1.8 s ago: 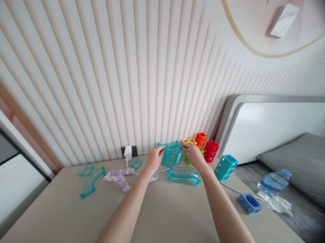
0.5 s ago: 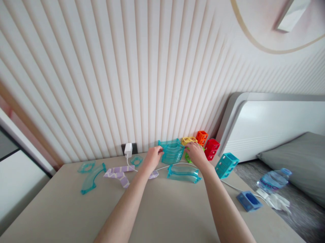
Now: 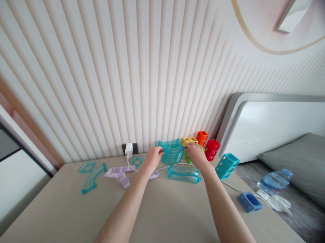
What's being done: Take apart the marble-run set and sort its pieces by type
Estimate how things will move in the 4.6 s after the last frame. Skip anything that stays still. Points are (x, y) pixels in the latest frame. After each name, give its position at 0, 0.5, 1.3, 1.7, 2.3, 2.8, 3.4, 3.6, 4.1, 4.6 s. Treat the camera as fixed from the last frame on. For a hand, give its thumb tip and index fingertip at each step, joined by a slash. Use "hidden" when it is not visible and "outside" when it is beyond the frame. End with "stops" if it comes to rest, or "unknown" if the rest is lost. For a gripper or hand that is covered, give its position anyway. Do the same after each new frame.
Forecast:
translucent teal curved track piece: (92, 178) (92, 178) (92, 178) (92, 178) (88, 182) (72, 177) (122, 219) (125, 213) (151, 184) (166, 167)
left hand: (164, 153)/(165, 153) (164, 153)/(165, 155) (93, 180)/(99, 172) (89, 193)/(94, 186) (85, 194)/(88, 193) (61, 186)/(69, 186) (110, 209)/(121, 208) (113, 212)/(124, 205) (133, 185)/(136, 174) (158, 170)/(158, 157)
right hand: (186, 149)/(185, 150) (185, 150)/(184, 150) (157, 166)/(154, 166) (134, 209)/(129, 213) (134, 212)/(128, 215) (132, 212)/(128, 217) (129, 223)/(126, 202) (132, 217)/(126, 204) (158, 180)/(153, 176) (169, 174)/(165, 171)

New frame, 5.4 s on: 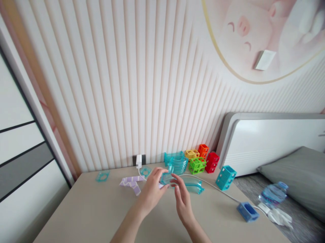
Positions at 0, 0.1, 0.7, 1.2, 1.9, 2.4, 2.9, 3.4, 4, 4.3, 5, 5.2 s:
translucent teal curved track piece: (169, 178) (169, 180) (183, 180) (177, 165) (178, 156) (177, 156) (177, 156) (177, 156) (177, 155) (177, 156) (180, 155) (180, 155)
purple and white snake puzzle: (134, 183) (134, 183) (134, 183) (134, 183) (134, 183) (134, 183) (134, 183) (134, 183) (134, 183) (134, 183) (134, 183) (134, 191)
left hand: (167, 184)/(170, 173) (169, 186)/(174, 174) (165, 181)/(171, 170) (167, 167)/(171, 162) (174, 159)/(174, 155) (173, 160)/(171, 158) (172, 161)/(171, 160) (172, 162)/(170, 161) (173, 162)/(171, 160) (173, 162)/(171, 159) (126, 191)/(131, 186) (122, 195)/(127, 186)
right hand: (176, 186)/(173, 176) (173, 190)/(172, 176) (189, 176)/(183, 175) (187, 163)/(184, 162) (187, 155)/(185, 154) (189, 158)/(185, 153) (189, 158)/(185, 153) (189, 159)/(185, 153) (190, 159)/(186, 153) (191, 159)/(186, 153) (150, 197)/(144, 194) (144, 199)/(139, 192)

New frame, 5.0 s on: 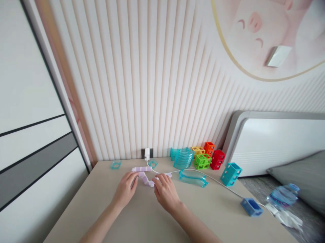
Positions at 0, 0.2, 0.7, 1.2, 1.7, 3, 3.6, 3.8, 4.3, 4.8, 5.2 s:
translucent teal curved track piece: (193, 178) (193, 178) (193, 178) (187, 177) stops
purple and white snake puzzle: (146, 178) (143, 179) (144, 183) (144, 188) (140, 196) (119, 218) (109, 216) stops
small teal square plate: (116, 165) (116, 165) (116, 165) (116, 165) (116, 165) (116, 165) (117, 165) (115, 166) (125, 166) (146, 191) (147, 197)
small teal square plate: (152, 164) (152, 164) (152, 164) (152, 164) (152, 164) (152, 164) (154, 163) (154, 163) (159, 182) (155, 195) (151, 199)
left hand: (137, 178)/(140, 175) (132, 181)/(137, 174) (133, 185)/(138, 174) (130, 185)/(136, 177) (128, 186)/(131, 183) (120, 196)/(127, 190) (116, 170)/(119, 166) (113, 173)/(118, 168) (122, 171)/(126, 169) (141, 195)/(145, 190) (146, 201)/(151, 195)
right hand: (157, 185)/(152, 182) (151, 187)/(147, 180) (163, 184)/(159, 176) (181, 183)/(179, 178) (177, 185)/(175, 176) (149, 194)/(146, 188) unknown

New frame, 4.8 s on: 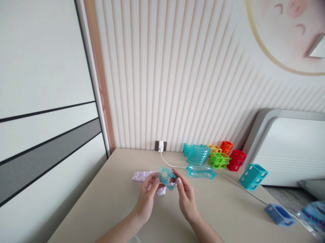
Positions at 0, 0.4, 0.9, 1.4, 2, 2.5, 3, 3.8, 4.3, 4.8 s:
purple and white snake puzzle: (144, 178) (144, 178) (144, 178) (144, 178) (144, 178) (144, 178) (144, 178) (144, 178) (159, 189) (160, 191)
small teal square plate: (164, 175) (165, 181) (164, 182) (169, 187) (162, 175) (166, 179) (196, 177) (228, 184) stops
small teal square plate: (171, 181) (168, 184) (167, 182) (171, 187) (163, 177) (167, 180) (197, 178) (230, 185) (227, 183) (227, 183)
left hand: (159, 177)/(162, 175) (164, 183)/(168, 180) (165, 190)/(169, 184) (170, 196)/(166, 180) (159, 180)/(159, 174) (163, 188)/(163, 179) (164, 194)/(171, 184) (157, 184)/(163, 178) (142, 176)/(144, 170) (142, 183)/(147, 179)
right hand: (177, 179)/(172, 171) (173, 178)/(166, 173) (168, 186)/(167, 172) (175, 187)/(168, 173) (169, 186)/(167, 181) (165, 188)/(162, 183) (194, 182)/(193, 179) (224, 186)/(227, 181) (225, 185)/(226, 181) (224, 184)/(229, 175)

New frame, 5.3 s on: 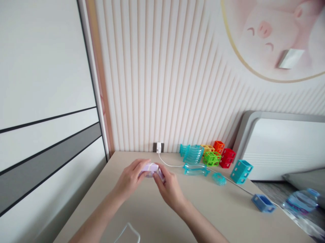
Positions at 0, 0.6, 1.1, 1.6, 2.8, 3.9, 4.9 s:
purple and white snake puzzle: (151, 169) (160, 132) (158, 126) (165, 117) (173, 128) (163, 125) (164, 130)
left hand: (146, 169)/(151, 160) (152, 139)/(154, 143) (155, 141)/(155, 143) (165, 160)/(164, 151) (164, 156)/(160, 159) (162, 153)/(162, 153) (156, 148)/(161, 145)
right hand: (154, 173)/(153, 165) (167, 145)/(164, 139) (166, 148)/(166, 141) (167, 152)/(173, 167) (166, 153)/(165, 145) (166, 153)/(162, 153) (166, 149)/(165, 159)

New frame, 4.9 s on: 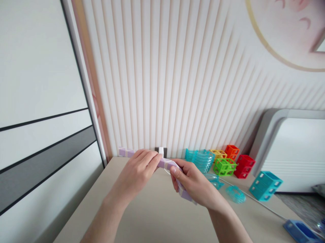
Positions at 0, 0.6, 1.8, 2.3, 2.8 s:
purple and white snake puzzle: (164, 163) (165, 164) (169, 162) (167, 166) (167, 170)
left hand: (157, 161)/(162, 156) (157, 160)/(164, 155) (166, 165)/(168, 159) (161, 166)/(166, 165) (162, 171)/(167, 167)
right hand: (169, 164)/(168, 177) (169, 172)/(164, 177) (175, 168)/(170, 156) (177, 172)/(170, 176) (175, 169)/(170, 171)

